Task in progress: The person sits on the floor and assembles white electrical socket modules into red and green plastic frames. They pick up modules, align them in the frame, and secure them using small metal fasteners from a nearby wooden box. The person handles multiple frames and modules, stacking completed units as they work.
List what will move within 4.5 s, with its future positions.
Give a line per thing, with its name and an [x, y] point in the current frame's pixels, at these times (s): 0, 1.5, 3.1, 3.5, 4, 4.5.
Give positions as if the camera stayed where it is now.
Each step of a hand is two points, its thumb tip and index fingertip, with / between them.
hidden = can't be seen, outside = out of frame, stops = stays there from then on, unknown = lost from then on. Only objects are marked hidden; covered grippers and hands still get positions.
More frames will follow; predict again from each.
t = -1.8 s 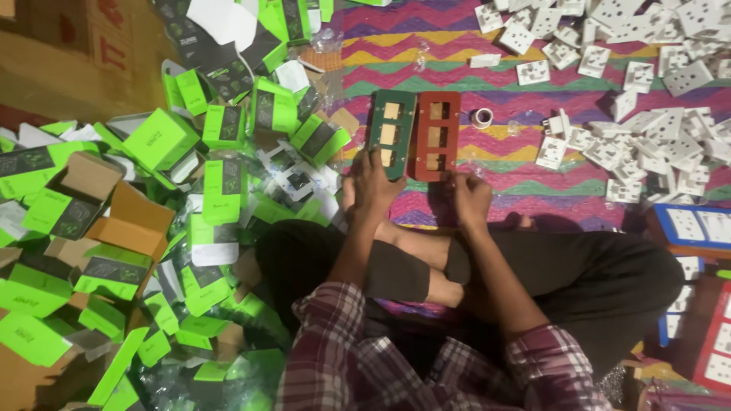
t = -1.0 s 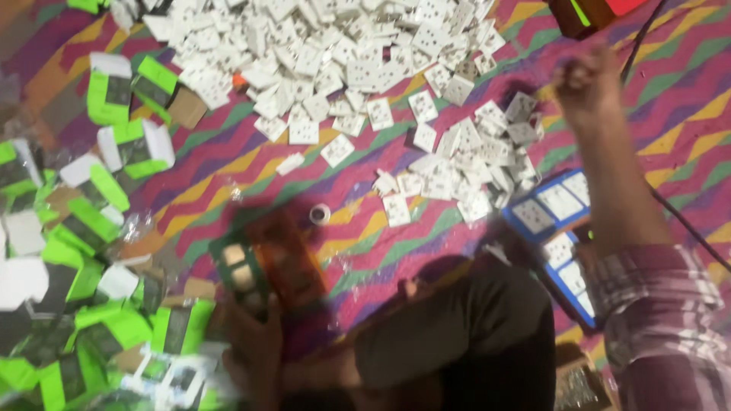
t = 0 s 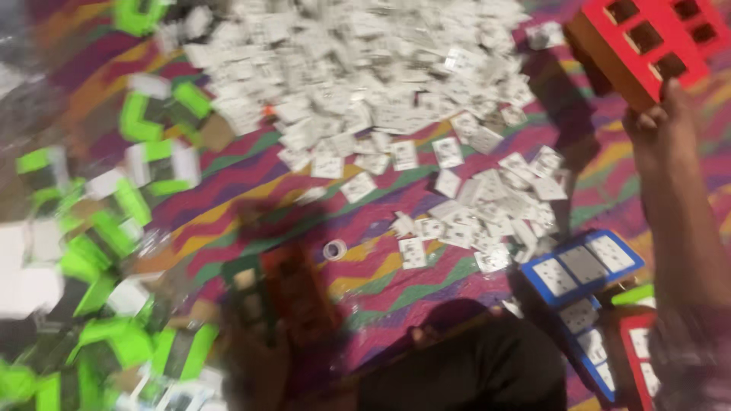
red three-slot frame box: [634, 48] [271, 258] [260, 272] stops
red three-slot frame box: [699, 23] hidden hidden [543, 125] [278, 334] [280, 320]
left hand: [281, 332]/[228, 311] [309, 298]/[255, 301] [272, 328]/[223, 313] [283, 327]/[235, 309] [242, 339]/[227, 322] [259, 325]/[251, 308]
right hand: [679, 74]/[660, 73] [323, 238]/[336, 235] unknown

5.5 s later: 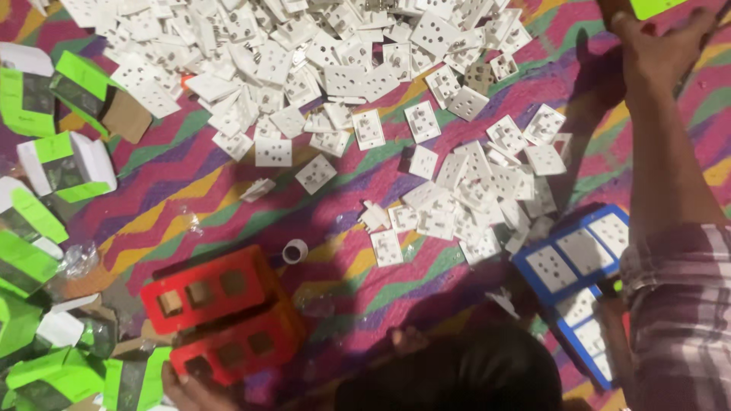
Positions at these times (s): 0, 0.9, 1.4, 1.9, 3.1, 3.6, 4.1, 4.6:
lime green three-slot frame box: [656, 7] [611, 56] [584, 86] [191, 325] [170, 340] stops
red three-slot frame box: outside outside outside outside outside outside outside [371, 194]
left hand: [211, 345]/[179, 352] [206, 359]/[178, 344] [200, 355]/[183, 338] [193, 367]/[188, 339] [501, 407]/[476, 342] [461, 355]/[467, 341] [473, 345]/[469, 335] [511, 372]/[475, 299]

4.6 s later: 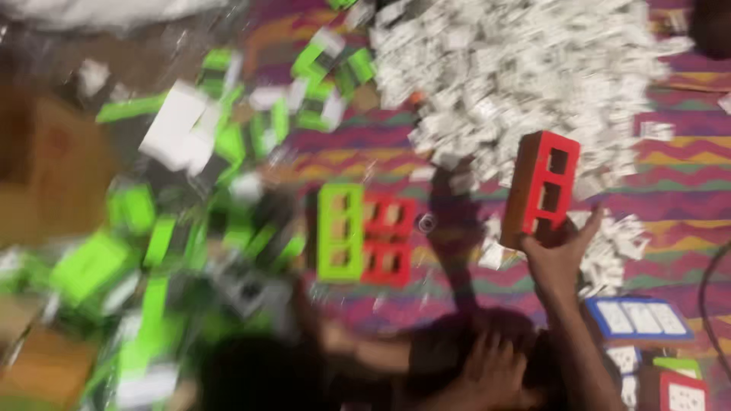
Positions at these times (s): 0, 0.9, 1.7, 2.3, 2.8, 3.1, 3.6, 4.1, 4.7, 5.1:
red three-slot frame box: [547, 186] [395, 238] stops
white socket module: [491, 256] [491, 256] [475, 250] [462, 265] stops
left hand: [549, 393]/[532, 329] [399, 305]/[399, 297] [410, 317]/[412, 311] [308, 391]/[299, 373] outside outside outside outside outside outside
right hand: [526, 228]/[602, 200] [465, 279]/[472, 266] [461, 248]/[477, 231] [587, 324]/[589, 298] [335, 363]/[329, 332] [292, 324]/[288, 304] [293, 317]/[289, 299] [295, 314]/[291, 297] [291, 319]/[287, 304] outside

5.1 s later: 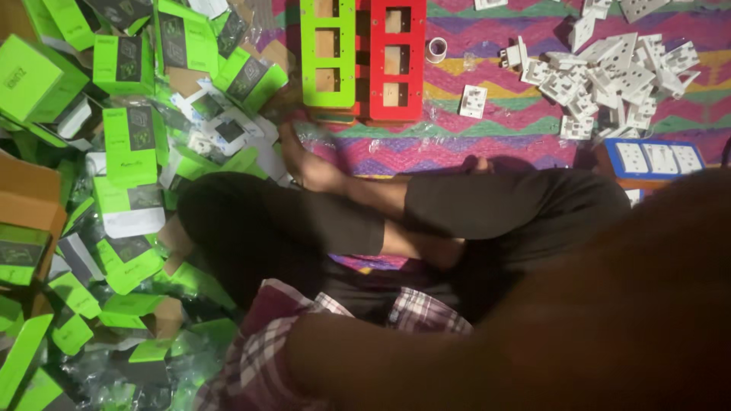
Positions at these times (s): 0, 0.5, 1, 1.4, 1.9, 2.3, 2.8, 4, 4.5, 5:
red three-slot frame box: [396, 59] [396, 59] [396, 59] [398, 55] [412, 60] [474, 82] [447, 110] [429, 147] stops
left hand: [691, 333]/[700, 285] [390, 141]/[378, 123] [380, 147]/[372, 149] [382, 166]/[370, 151] [406, 141]/[399, 122] [402, 128]/[384, 101] [440, 164]/[420, 123] [398, 143]/[391, 127] [396, 143]/[391, 129] [394, 149]/[391, 136]
right hand: [425, 266]/[417, 236] [466, 135]/[465, 127] [425, 160]/[431, 146] [365, 110]/[442, 51] [404, 108]/[472, 51] [463, 134]/[534, 89] [434, 144]/[493, 125] [560, 107]/[596, 82] [569, 109]/[584, 82] [552, 131]/[575, 102]

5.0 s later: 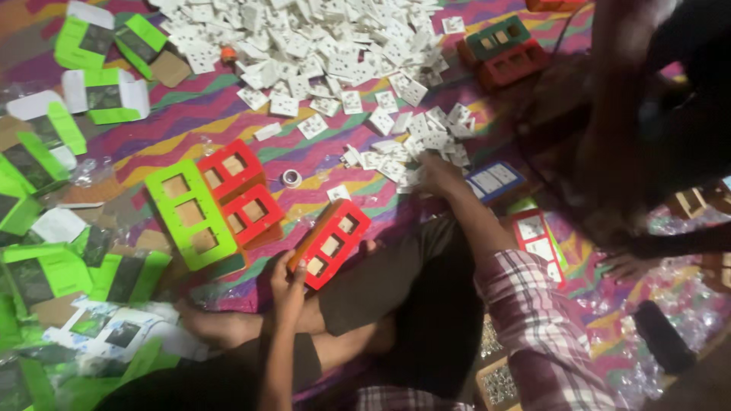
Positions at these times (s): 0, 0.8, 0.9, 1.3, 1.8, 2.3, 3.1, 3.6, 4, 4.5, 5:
red three-slot frame box: [331, 243] [319, 246] [318, 245] [318, 245] [317, 244] [323, 245] [337, 244] [343, 240] [343, 247] [359, 227] [358, 230]
white socket module: hidden hidden hidden hidden hidden hidden [409, 173] [412, 163] [332, 228] [332, 258] [338, 254]
left hand: [302, 263]/[295, 252] [290, 262]/[284, 250] [290, 261]/[284, 249] [291, 259]/[284, 247] [290, 261]/[284, 249] [295, 263]/[288, 251] [307, 260]/[303, 247] [311, 254]/[306, 242] [321, 251]/[314, 240] stops
right hand: [416, 190]/[419, 163] [404, 170]/[407, 158] [404, 174]/[407, 160] [401, 188]/[407, 161] [402, 192]/[404, 169] [402, 192]/[406, 168] [403, 192]/[410, 169] [403, 179]/[405, 149] [342, 249]/[325, 213] [343, 276]/[319, 238] [350, 274]/[315, 229]

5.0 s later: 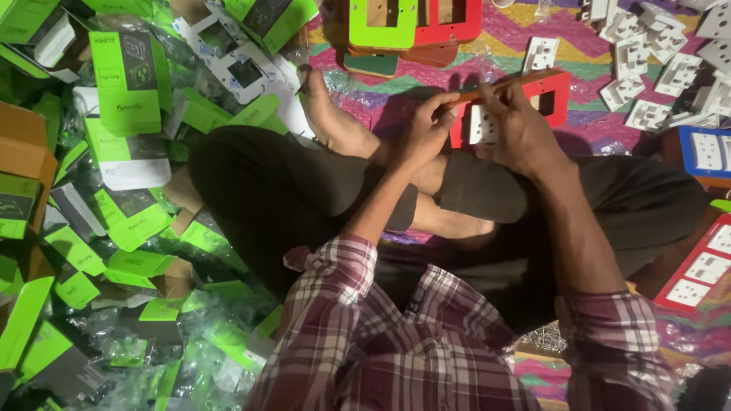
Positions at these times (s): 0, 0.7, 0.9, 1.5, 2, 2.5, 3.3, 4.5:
red three-slot frame box: [511, 110] [513, 107] [507, 108] [497, 105] [484, 101] [485, 102] [431, 112] [434, 117]
white socket module: [483, 124] [475, 131] [471, 125] [461, 123] [446, 113] [446, 113] [395, 109] hidden
wooden box of screws: [541, 340] [541, 340] [541, 340] [541, 340] [541, 340] [555, 323] hidden [587, 41]
left hand: [458, 109]/[459, 93] [456, 115]/[456, 98] [454, 113]/[453, 98] [460, 144]/[456, 88] [443, 139]/[448, 84] [437, 140]/[450, 76] [461, 132]/[491, 85] [423, 132]/[419, 95]
right hand: [478, 153]/[480, 79] [481, 143]/[492, 123] [483, 133]/[490, 118] [528, 128]/[534, 124] [601, 281]/[616, 278] [575, 305]/[580, 307] unknown

